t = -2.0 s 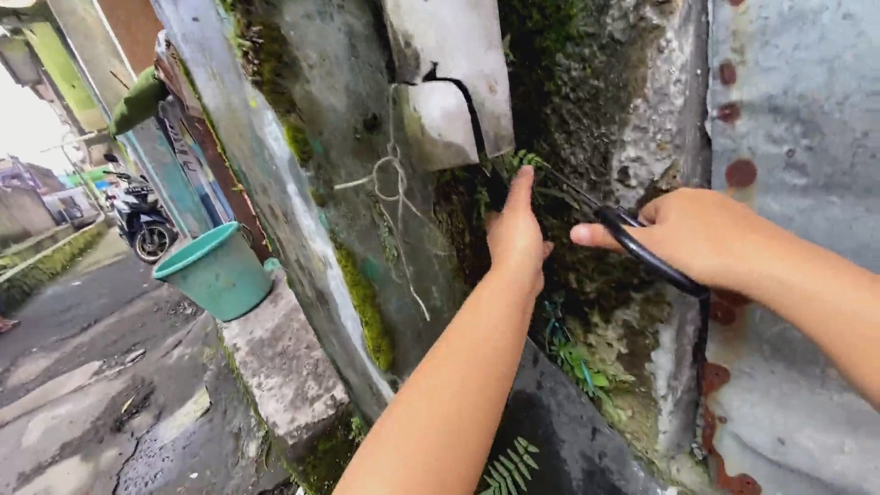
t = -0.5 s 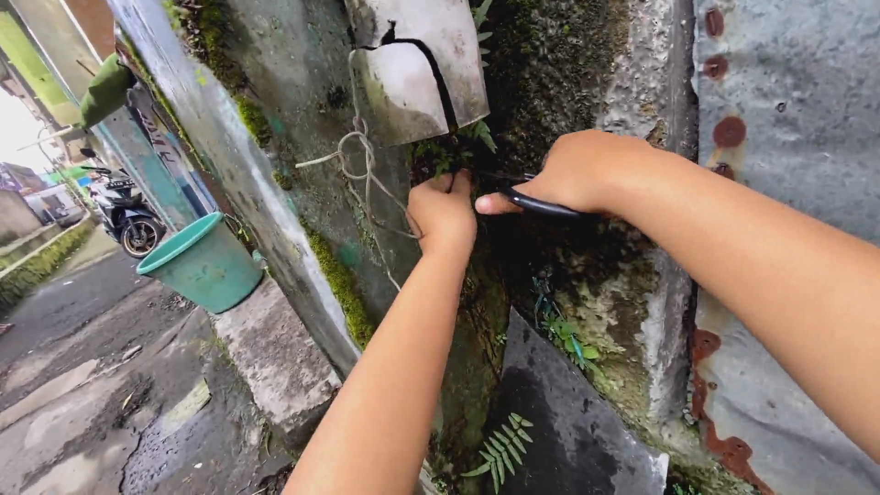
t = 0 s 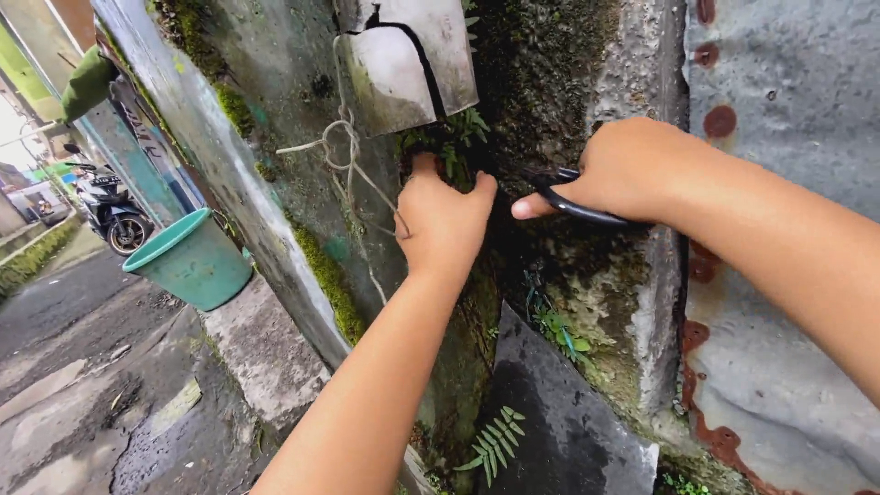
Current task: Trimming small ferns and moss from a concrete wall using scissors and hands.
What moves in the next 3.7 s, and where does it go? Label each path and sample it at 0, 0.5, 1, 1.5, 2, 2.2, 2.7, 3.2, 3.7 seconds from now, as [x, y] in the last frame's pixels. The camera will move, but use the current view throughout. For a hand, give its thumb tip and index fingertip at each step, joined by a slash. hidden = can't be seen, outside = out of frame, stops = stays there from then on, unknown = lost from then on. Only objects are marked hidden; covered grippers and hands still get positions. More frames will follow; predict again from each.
black-handled scissors: [553, 193] [575, 168] [598, 173] [535, 185] [533, 191] [576, 202] [612, 221] [614, 226] [515, 122]
small fern clump with roots: [447, 140] [458, 121] [451, 131] [450, 144] [452, 143] [454, 124] stops
left hand: [472, 168]/[444, 169] [472, 140]/[451, 116] [454, 164]/[461, 141] [463, 189]/[469, 173] [474, 194]/[478, 189] [474, 170]/[474, 172] [437, 161]/[454, 149] [427, 176]/[449, 164] [472, 156]/[477, 130]
right hand: [512, 209]/[608, 212] [522, 189]/[644, 203] [554, 182]/[646, 213] [496, 193]/[591, 196] [503, 209]/[585, 212] [533, 222]/[627, 227] [560, 240]/[670, 248] [571, 240]/[677, 256] [499, 132]/[573, 110]

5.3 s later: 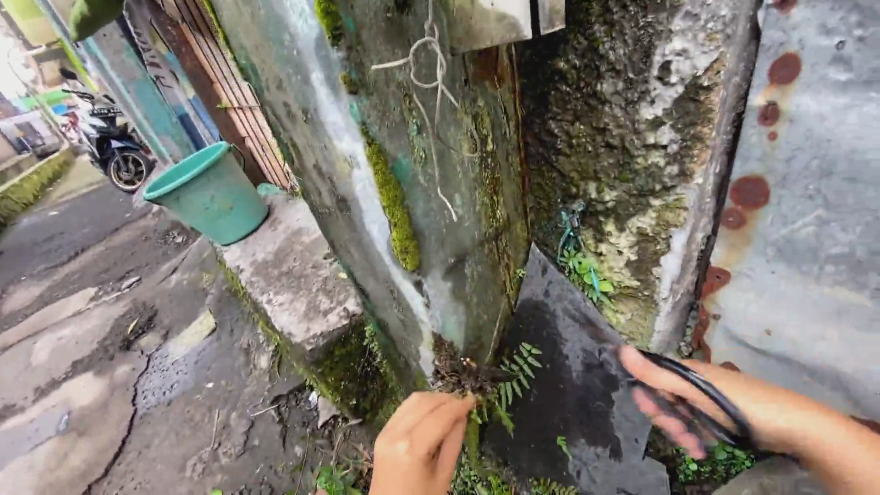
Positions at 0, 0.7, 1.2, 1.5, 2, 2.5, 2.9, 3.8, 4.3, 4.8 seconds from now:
black-handled scissors: [660, 385] [579, 334] [653, 345] [678, 325] [690, 349] [713, 367] [683, 384] outside outside outside
small fern clump with roots: [472, 385] [482, 415] hidden hidden hidden hidden hidden hidden hidden hidden
green fern frond: [517, 371] [517, 371] [517, 371] [517, 371] [518, 362] [515, 462] [515, 462] [498, 470] outside outside
left hand: [466, 413]/[472, 399] [469, 429]/[479, 418] unknown
right hand: [623, 350]/[649, 414] [550, 297]/[577, 360] [615, 335]/[669, 375] [643, 316]/[688, 359] [652, 347]/[721, 380] [671, 373]/[739, 409] [640, 383]/[715, 412] outside outside outside

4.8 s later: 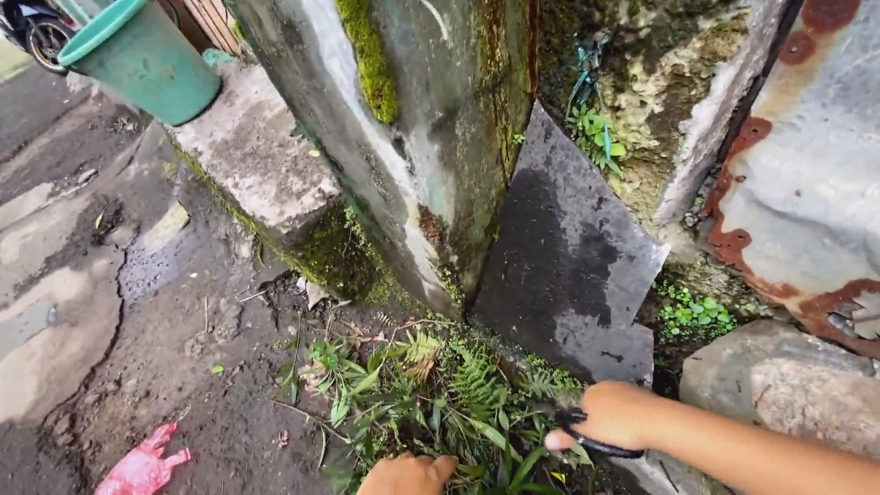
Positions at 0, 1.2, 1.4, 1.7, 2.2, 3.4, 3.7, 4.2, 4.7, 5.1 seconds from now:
black-handled scissors: [577, 426] [615, 404] [615, 390] [609, 385] [599, 381] [641, 387] [647, 395] [626, 392] [622, 433] [615, 455]
green fern frond: [476, 382] [476, 382] [476, 382] [476, 382] [476, 382] [476, 382] [476, 382] [476, 382] [450, 424] hidden
right hand: [546, 442]/[593, 439] [572, 406]/[635, 426] [566, 375]/[621, 413] [563, 359]/[612, 409] [552, 374]/[612, 403] [591, 397]/[655, 410] [607, 413]/[670, 416] [589, 408]/[654, 403] [576, 439]/[645, 458] [537, 477]/outside

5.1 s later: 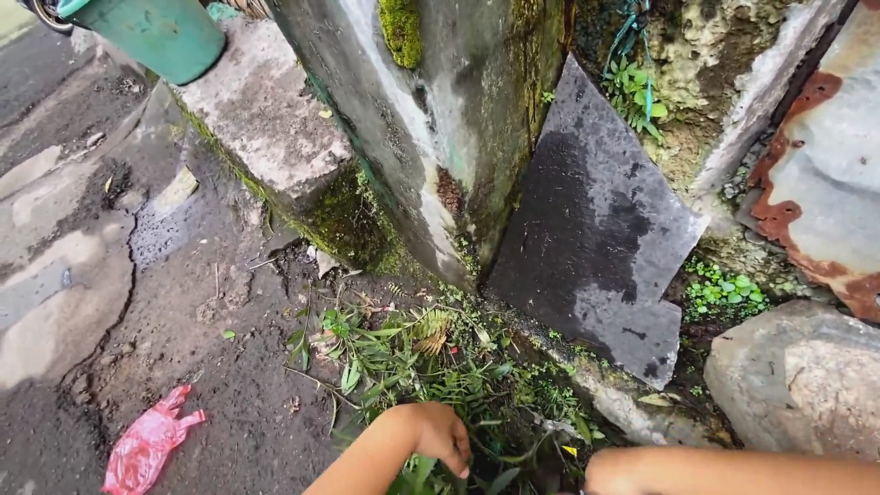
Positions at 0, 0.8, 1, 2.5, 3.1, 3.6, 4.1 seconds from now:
black-handled scissors: [632, 435] [616, 471] [628, 465] hidden hidden [607, 460] [586, 437]
left hand: [463, 475]/[467, 461] [479, 444]/[492, 418] [490, 447]/[504, 411] [483, 460]/[495, 433] [486, 464]/[497, 433] [505, 448]/[517, 418] [507, 453]/[499, 439]
right hand: [548, 452]/[603, 488] [575, 456]/outside [586, 427]/[628, 484] unknown

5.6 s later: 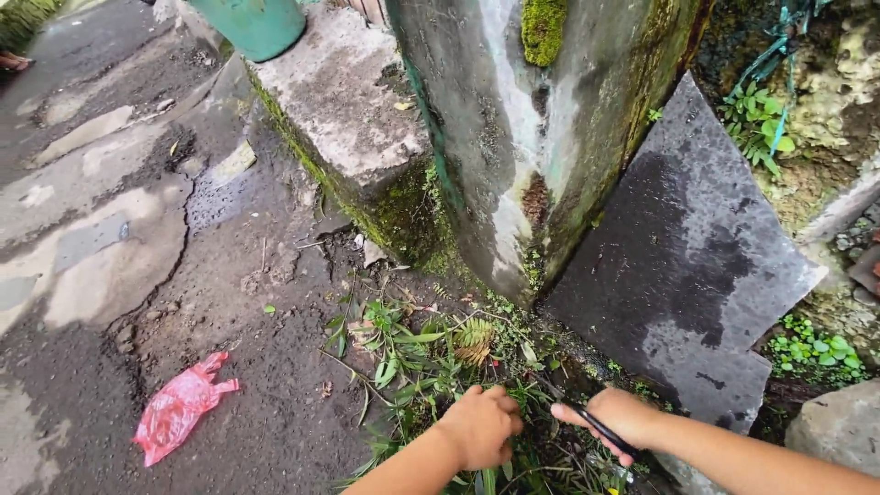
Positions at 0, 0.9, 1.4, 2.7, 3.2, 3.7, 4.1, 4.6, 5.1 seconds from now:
black-handled scissors: [591, 419] [545, 375] [554, 390] [559, 391] [526, 398] [553, 380] [538, 376] stops
left hand: [507, 452]/[516, 440] [472, 392]/[441, 397] [494, 363]/[502, 331] [487, 372]/[478, 363] [472, 362]/[451, 376] [483, 368]/[482, 335] [451, 371]/[431, 377] [444, 370]/[438, 363] [446, 367]/[440, 364]
right hand: [549, 402]/[601, 434] [522, 338]/[536, 388] [521, 361]/[552, 401] [529, 354]/[553, 405] [502, 398]/[540, 411] [531, 342]/[547, 396] [515, 336]/[532, 387] [510, 340]/[528, 382] [518, 337]/[535, 383]

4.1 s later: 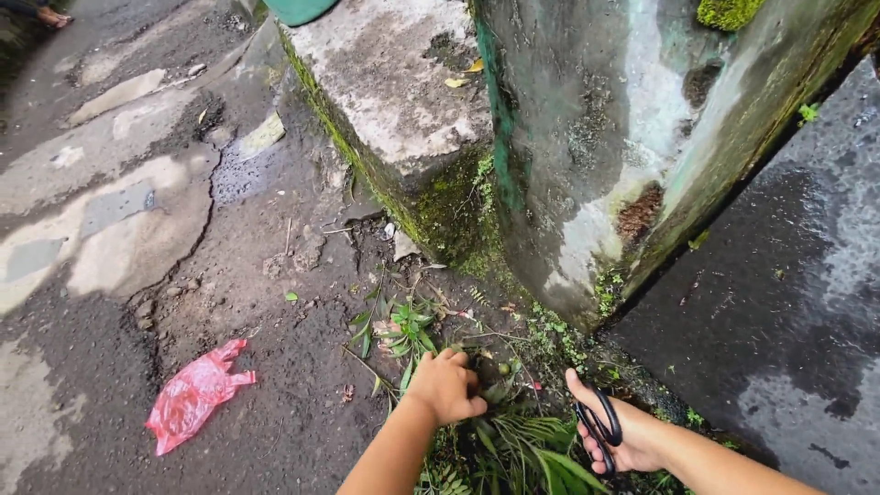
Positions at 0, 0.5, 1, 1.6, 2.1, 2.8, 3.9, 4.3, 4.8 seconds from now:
black-handled scissors: [591, 419] [583, 408] [591, 413] [587, 394] [587, 407] [583, 399] [647, 402] [777, 410] outside
left hand: [487, 399]/[462, 401] [478, 397]/[470, 383] [481, 394]/[473, 385] [485, 403]/[475, 387] [485, 404]/[476, 387] [485, 407]/[477, 385] [522, 350]/[519, 324] [581, 376]/[583, 356] outside
right hand: [565, 368]/[583, 431] [558, 370]/[577, 423] [569, 368]/[586, 426] [558, 354]/[577, 405] [580, 363]/[574, 429] [593, 349]/[566, 410] [620, 408]/[667, 430] [745, 401]/[797, 443] outside

